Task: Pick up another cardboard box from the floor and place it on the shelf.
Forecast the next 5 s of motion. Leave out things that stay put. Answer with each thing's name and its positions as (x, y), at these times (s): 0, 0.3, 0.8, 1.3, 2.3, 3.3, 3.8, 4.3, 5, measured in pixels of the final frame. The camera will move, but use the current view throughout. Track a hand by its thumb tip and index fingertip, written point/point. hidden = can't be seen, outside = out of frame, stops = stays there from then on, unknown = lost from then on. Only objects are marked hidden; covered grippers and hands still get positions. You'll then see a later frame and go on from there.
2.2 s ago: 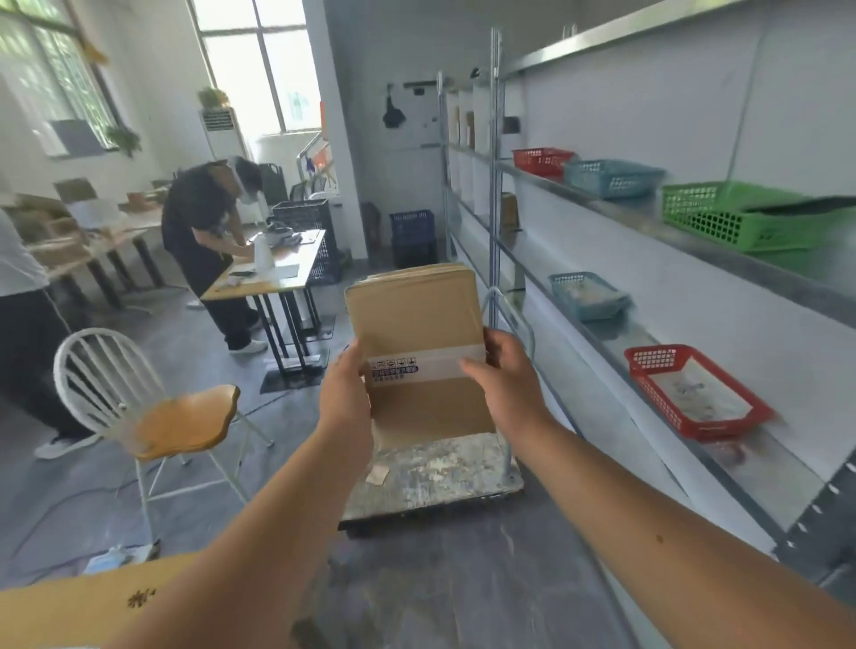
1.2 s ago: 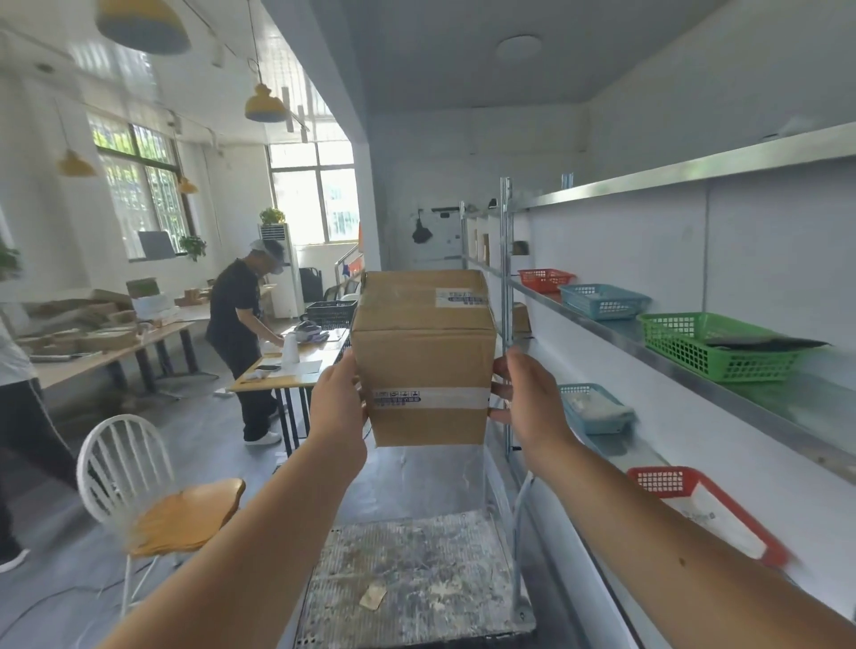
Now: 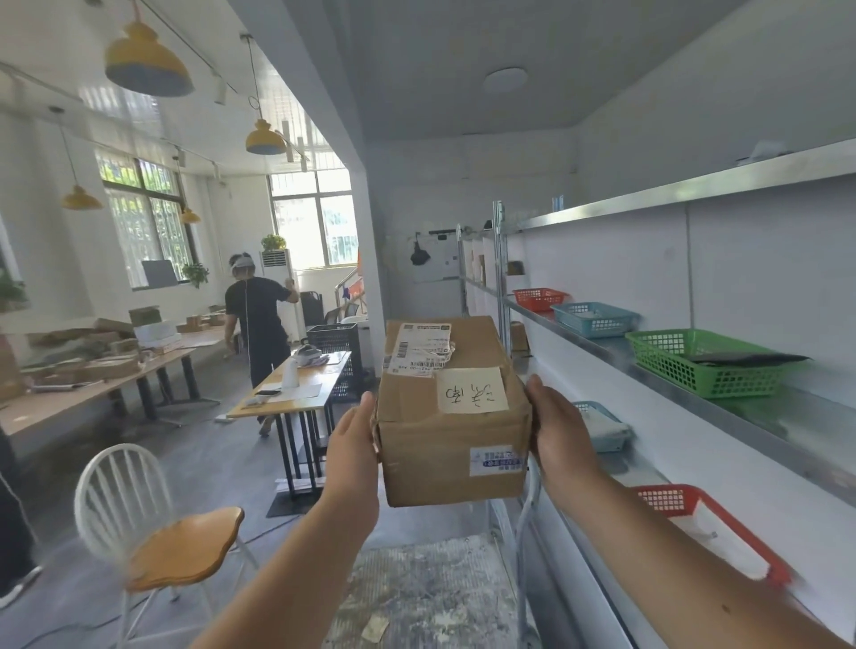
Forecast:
brown cardboard box with labels: (451, 412) (445, 416) (427, 409) (422, 413) (425, 398) (437, 404) (441, 407) (424, 412) (408, 400)
left hand: (365, 389)/(392, 394) (362, 396)/(383, 395) (364, 401)/(367, 395) (356, 407)/(363, 402) (324, 421)/(360, 404) (312, 410)/(354, 408) (340, 430)/(326, 409) (346, 426)/(379, 424) (328, 420)/(350, 398)
right hand: (534, 377)/(505, 398) (516, 389)/(492, 402) (492, 421)/(471, 406) (462, 468)/(474, 412) (477, 430)/(484, 410) (506, 390)/(510, 385) (510, 379)/(477, 372) (495, 400)/(464, 392) (489, 420)/(461, 399)

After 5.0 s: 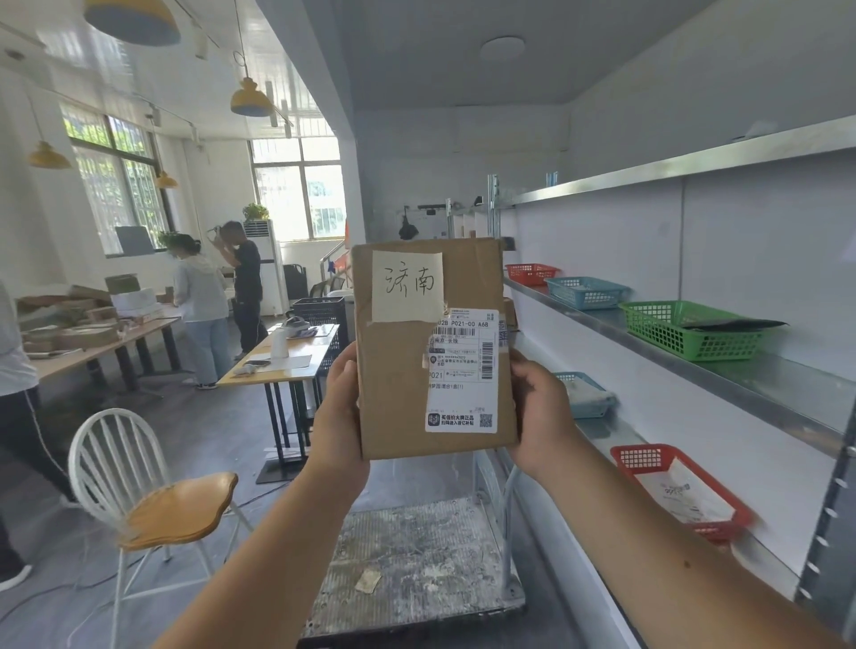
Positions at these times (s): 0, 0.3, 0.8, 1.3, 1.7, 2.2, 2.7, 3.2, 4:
brown cardboard box with labels: (433, 348) (425, 346) (411, 361) (451, 371) (568, 392) (789, 459) outside hidden hidden
left hand: (362, 362)/(379, 344) (355, 353)/(376, 343) (340, 363)/(362, 352) (385, 368)/(417, 364) (489, 384)/(511, 380) (674, 434)/(708, 435) outside unknown
right hand: (507, 367)/(480, 349) (496, 349)/(467, 347) (483, 357)/(445, 361) (521, 384)/(483, 385) (660, 412)/(610, 405) outside outside unknown

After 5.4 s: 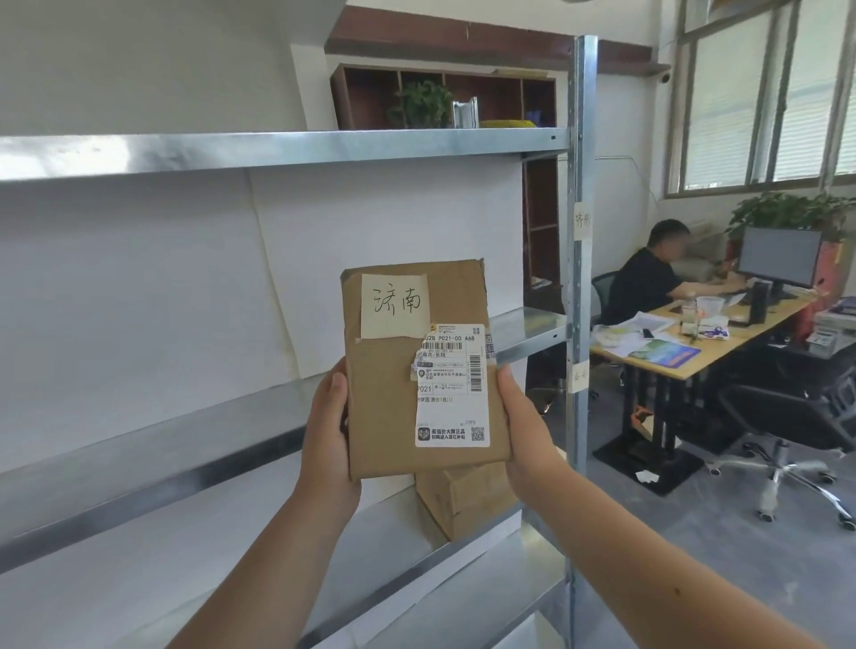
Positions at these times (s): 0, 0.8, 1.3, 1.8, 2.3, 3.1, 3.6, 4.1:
brown cardboard box with labels: (421, 369) (571, 310) (592, 306) (589, 314) (559, 330) (509, 329) (497, 316) (475, 319)
left hand: (345, 368)/(371, 350) (521, 320)/(543, 310) (547, 315)/(566, 305) (545, 324)/(570, 314) (508, 340)/(527, 333) (486, 328)/(432, 338) (511, 353)/(469, 299) (446, 334)/(412, 325)
right hand: (499, 370)/(465, 375) (621, 305)/(596, 313) (648, 297)/(604, 309) (638, 314)/(597, 316) (594, 327)/(575, 342) (530, 315)/(525, 341) (515, 308)/(519, 329) (511, 324)/(519, 311)

